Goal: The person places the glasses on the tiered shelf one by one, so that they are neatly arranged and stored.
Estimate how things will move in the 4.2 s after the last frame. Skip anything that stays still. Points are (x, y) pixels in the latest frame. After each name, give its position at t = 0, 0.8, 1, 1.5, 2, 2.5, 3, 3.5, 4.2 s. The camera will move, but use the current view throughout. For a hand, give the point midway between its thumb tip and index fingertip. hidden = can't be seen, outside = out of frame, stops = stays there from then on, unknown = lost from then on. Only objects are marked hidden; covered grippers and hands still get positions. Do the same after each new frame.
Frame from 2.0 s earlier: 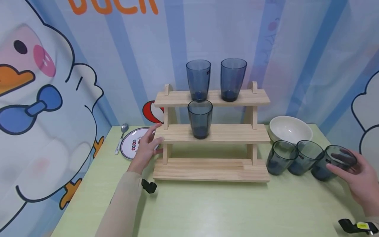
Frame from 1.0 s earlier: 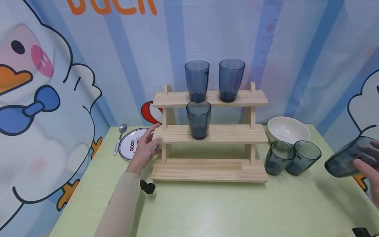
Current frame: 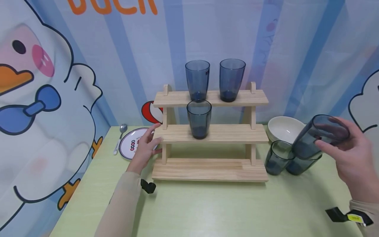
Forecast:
blue-gray translucent glass: (319, 136) (271, 131) (263, 130) (248, 123) (239, 119) (236, 118) (234, 118) stops
right hand: (312, 128) (265, 123) (258, 122) (244, 115) (235, 110) (231, 110) stops

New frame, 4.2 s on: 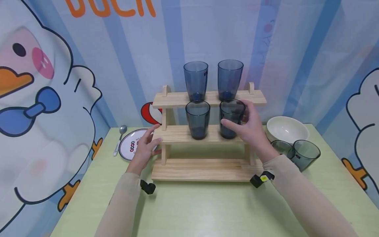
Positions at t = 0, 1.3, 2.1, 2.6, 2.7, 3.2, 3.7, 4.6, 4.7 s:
right hand: (227, 110) (250, 119) (290, 127) (300, 135) (300, 137) (296, 142) (293, 146) stops

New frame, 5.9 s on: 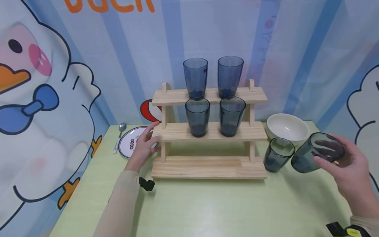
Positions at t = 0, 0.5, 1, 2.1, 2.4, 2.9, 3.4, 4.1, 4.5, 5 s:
blue-gray translucent glass: (316, 153) (304, 153) (276, 155) (228, 155) (220, 154) (208, 154) (202, 155) stops
right hand: (310, 144) (298, 144) (270, 145) (224, 146) (217, 144) (205, 146) (199, 146) (197, 147) (198, 148) (208, 150)

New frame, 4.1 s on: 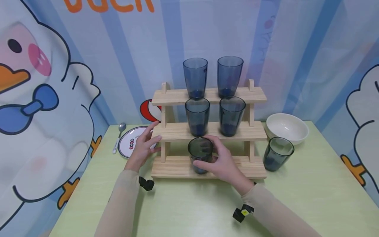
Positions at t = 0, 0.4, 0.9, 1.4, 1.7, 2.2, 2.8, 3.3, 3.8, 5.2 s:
right hand: (197, 147) (198, 148) (208, 149) (232, 148) (249, 144) (273, 137) (274, 141) (271, 144) (269, 146) (275, 147)

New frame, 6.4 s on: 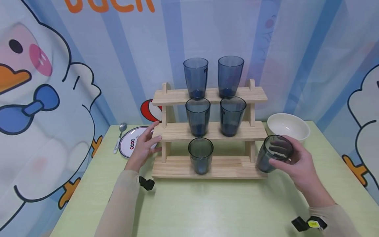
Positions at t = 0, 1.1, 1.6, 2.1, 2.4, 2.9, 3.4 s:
blue-gray translucent glass: (274, 153) (243, 153) (239, 154) (237, 155) stops
right hand: (267, 146) (237, 146) (233, 147) (231, 146) stops

